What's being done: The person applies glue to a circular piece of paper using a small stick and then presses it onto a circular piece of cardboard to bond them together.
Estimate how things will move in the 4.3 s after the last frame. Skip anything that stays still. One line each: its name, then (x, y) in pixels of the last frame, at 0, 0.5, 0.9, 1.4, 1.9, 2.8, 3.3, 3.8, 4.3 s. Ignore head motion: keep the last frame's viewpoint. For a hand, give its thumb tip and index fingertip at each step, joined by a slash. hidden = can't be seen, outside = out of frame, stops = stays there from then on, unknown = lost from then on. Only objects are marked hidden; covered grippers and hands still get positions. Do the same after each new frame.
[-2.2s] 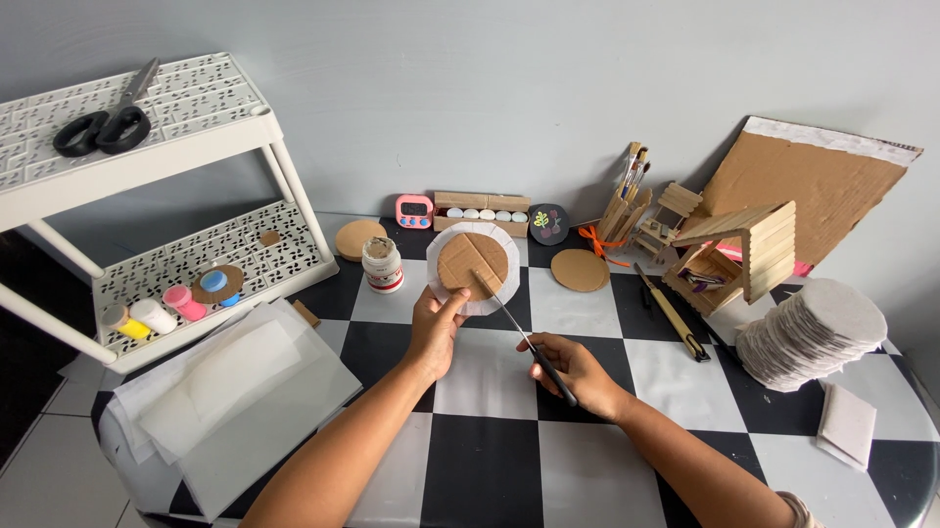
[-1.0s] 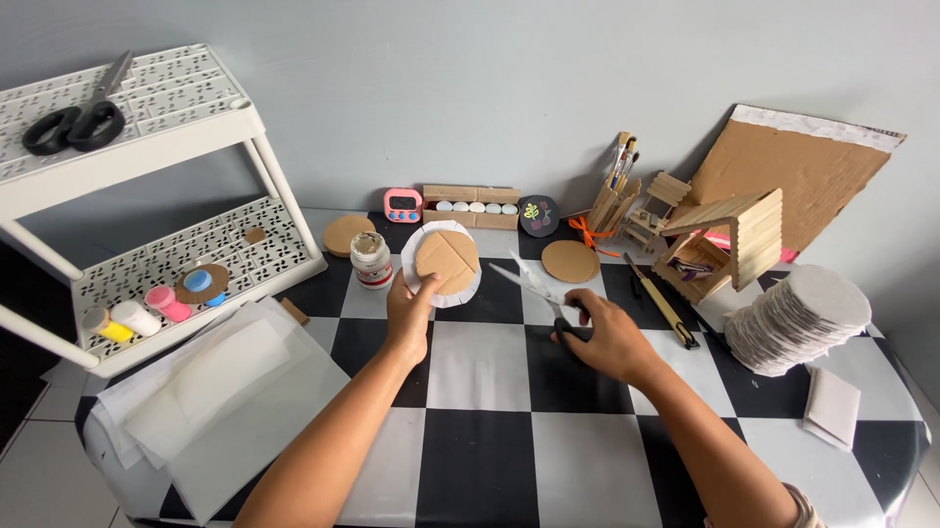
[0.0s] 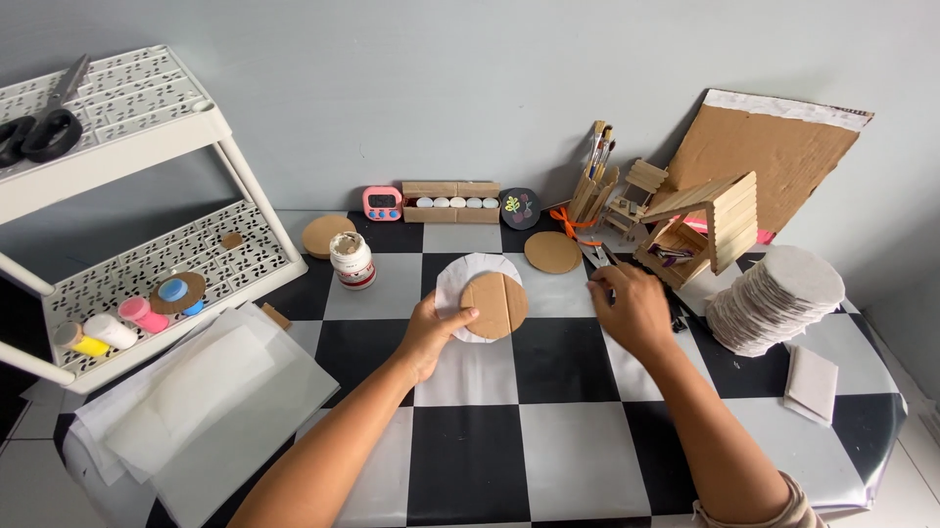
cardboard circle with printed label: (493, 305) (544, 285) (500, 317) (488, 330) (490, 327) (490, 324) (488, 321) (482, 318) (470, 321)
white paper circle: (473, 295) (489, 328) (487, 335) (487, 334) (487, 333) (489, 327) (490, 324) (482, 325) (469, 329)
left hand: (483, 312)/(469, 292) (474, 327)/(466, 293) (453, 326)/(459, 316) (442, 325)/(455, 316) (431, 326)/(458, 328) (433, 330)/(470, 333) (444, 335)/(478, 335) (446, 331)/(480, 333) (432, 308)/(450, 317)
right hand: (592, 284)/(592, 279) (562, 299)/(568, 293) (525, 327)/(522, 329) (530, 342)/(507, 336) (532, 338)/(510, 333) (535, 327)/(515, 326) (537, 312)/(509, 310) (408, 251)/(393, 244) (361, 250)/(355, 246)

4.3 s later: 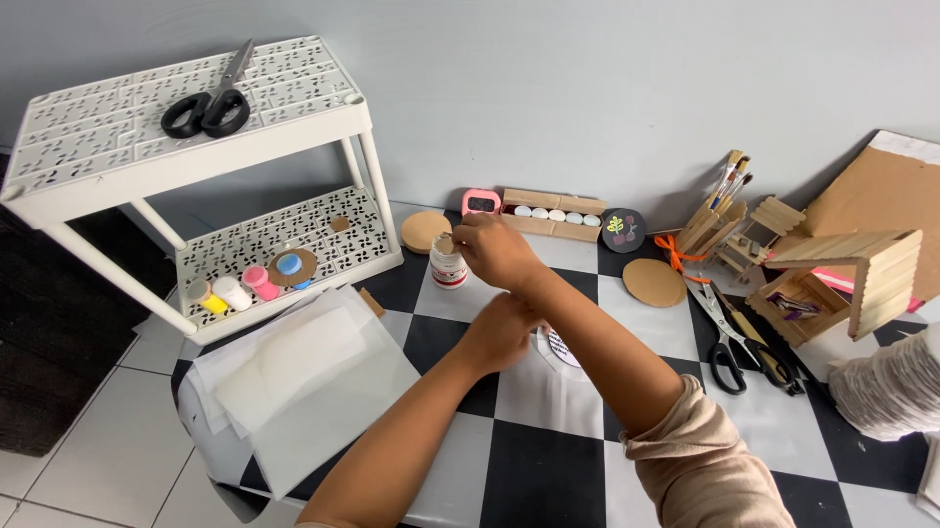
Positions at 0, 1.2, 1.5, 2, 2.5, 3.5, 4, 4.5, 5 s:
cardboard circle with printed label: (567, 343) (578, 340) (578, 340) (578, 340) (590, 339) stops
white paper circle: (562, 351) (578, 344) (578, 344) (578, 344) (590, 342) stops
white glue jar with red label: (448, 263) (495, 268) (490, 266) (476, 263) stops
small wooden glue stick: (449, 241) (520, 274) (546, 260) (654, 301) (668, 319) (639, 344) (634, 361) (631, 351) (625, 335)
left hand: (524, 321)/(541, 333) (497, 285)/(482, 251) (499, 287)/(474, 254) (493, 284)/(440, 243) (564, 355)/(580, 342) stops
right hand: (461, 251)/(455, 246) (533, 276)/(528, 272) (580, 263)/(572, 258) (691, 300)/(681, 302) (712, 316)/(702, 317) (676, 352)/(672, 348) (672, 377)/(663, 369) (670, 369)/(663, 362) (656, 352)/(653, 348)

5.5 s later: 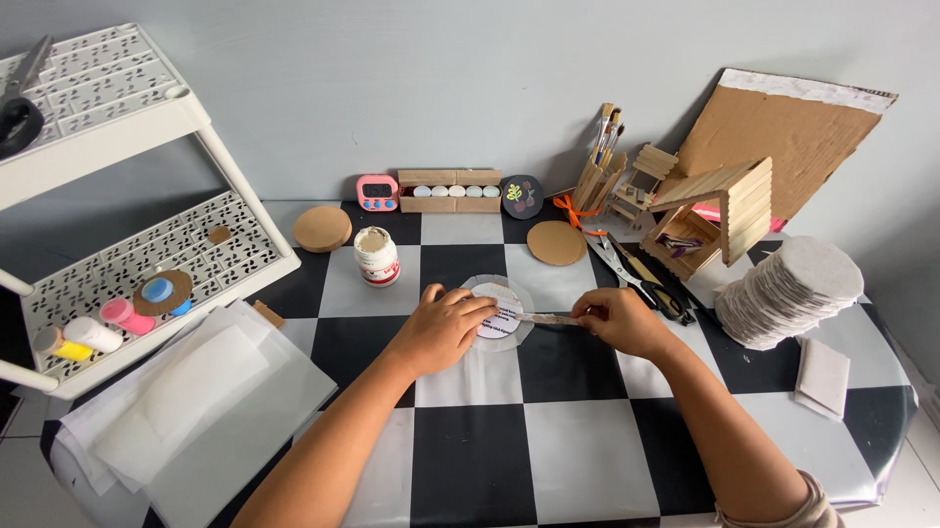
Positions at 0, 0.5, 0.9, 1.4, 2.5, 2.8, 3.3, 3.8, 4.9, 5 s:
small wooden glue stick: (549, 318) (550, 310) (538, 298) (549, 314) (545, 300) (548, 311) (540, 333) (545, 318) (535, 332) (535, 334)
right hand: (580, 320)/(576, 318) (576, 311)/(572, 310) (564, 301)/(562, 304) (578, 320)/(576, 317) (575, 311)/(573, 307) (575, 321)/(574, 320) (567, 341)/(566, 340) (573, 325)/(571, 324) (565, 337)/(563, 340) (562, 339)/(559, 342)

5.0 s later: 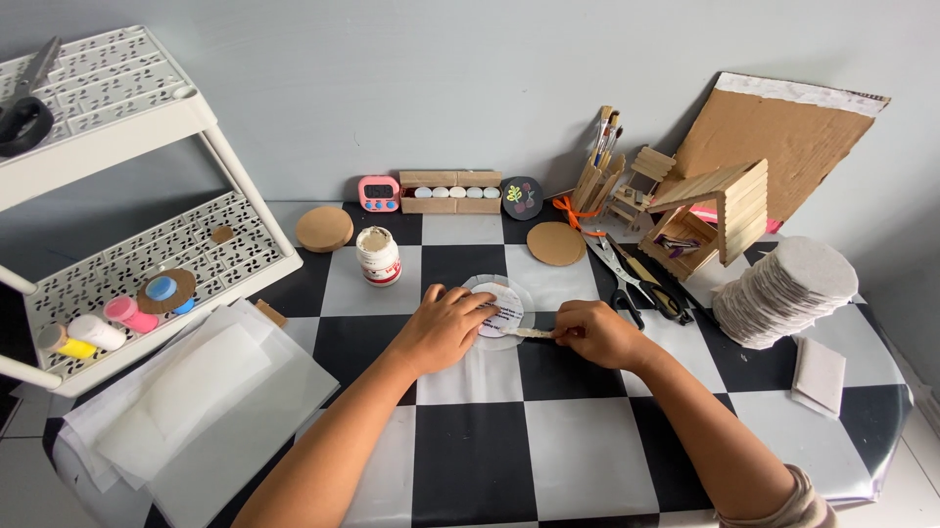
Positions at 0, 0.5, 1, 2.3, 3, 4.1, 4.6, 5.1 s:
small wooden glue stick: (535, 333) (549, 311) (532, 334) (469, 236) (386, 232) stops
right hand: (561, 338)/(559, 341) (579, 316)/(575, 318) (560, 339)/(557, 342) (501, 234)/(496, 231) (449, 252)/(435, 244) (514, 324)/(517, 320) (508, 323)/(501, 299) (504, 312)/(484, 287)

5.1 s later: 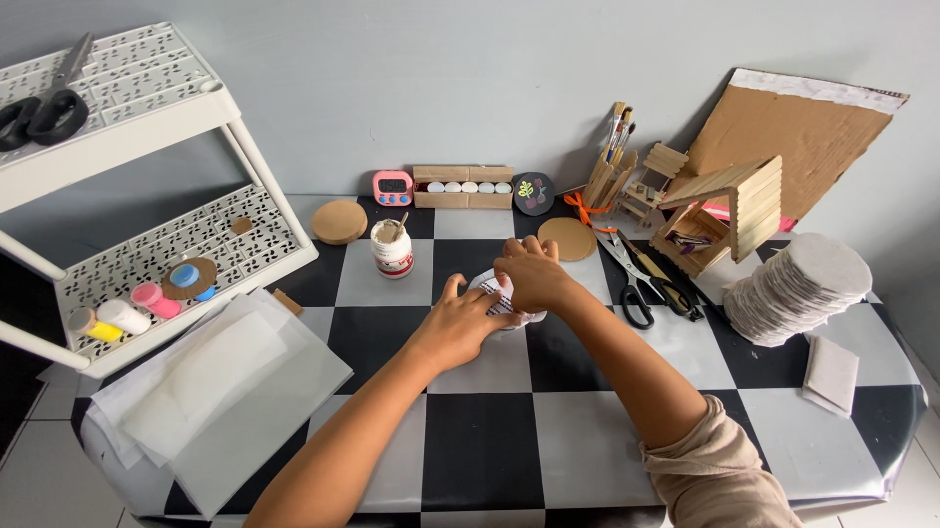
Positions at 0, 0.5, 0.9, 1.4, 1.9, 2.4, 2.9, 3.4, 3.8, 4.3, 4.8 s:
right hand: (515, 307)/(496, 282) (544, 324)/(538, 309) (530, 310)/(536, 311) (526, 306)/(512, 290) (522, 301)/(516, 298) (533, 335)/(525, 317) (521, 313)/(523, 311) (518, 310)/(502, 284) (517, 307)/(500, 283) (519, 306)/(506, 292) (515, 299)/(504, 286)

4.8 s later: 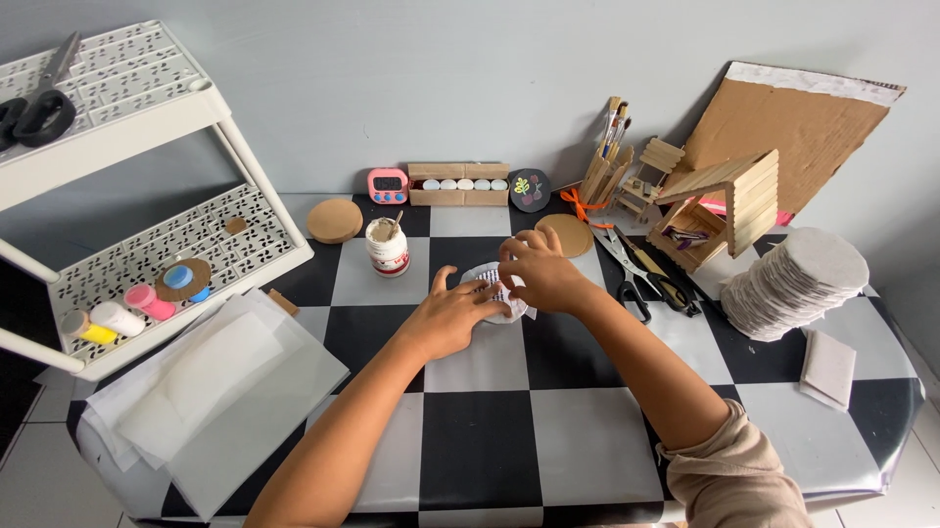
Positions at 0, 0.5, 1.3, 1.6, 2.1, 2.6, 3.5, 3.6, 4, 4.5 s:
cardboard circle with printed label: (496, 293) (496, 296) (484, 304) (480, 303) (484, 299) (486, 297) (473, 300) stops
white paper circle: (496, 295) (496, 298) (474, 306) (471, 306) (477, 300) (477, 296) (462, 301) stops
white glue jar with red label: (388, 248) (388, 248) (386, 251) (389, 249) (386, 248) (389, 247) (425, 260) (426, 258) (421, 256) (391, 252)
small wooden glue stick: (397, 223) (397, 223) (397, 223) (397, 223) (394, 223) (398, 223) (442, 260) (445, 254) (459, 236) (502, 234)
left hand: (468, 313)/(506, 314) (466, 313)/(504, 307) (369, 264)/(353, 233) (374, 272)/(331, 225) (384, 279)/(345, 223) (407, 273)/(360, 219) (425, 278)/(415, 232) (423, 278)/(413, 231) (423, 279)/(404, 228) (404, 274)/(358, 218)
right hand: (512, 295)/(502, 282) (513, 279)/(512, 275) (505, 292)/(489, 292) (503, 319)/(493, 313) (503, 318)/(493, 311) (484, 288)/(476, 295) (452, 254)/(448, 256) (459, 246)/(456, 249) (488, 228)/(482, 229) (540, 226)/(529, 222)

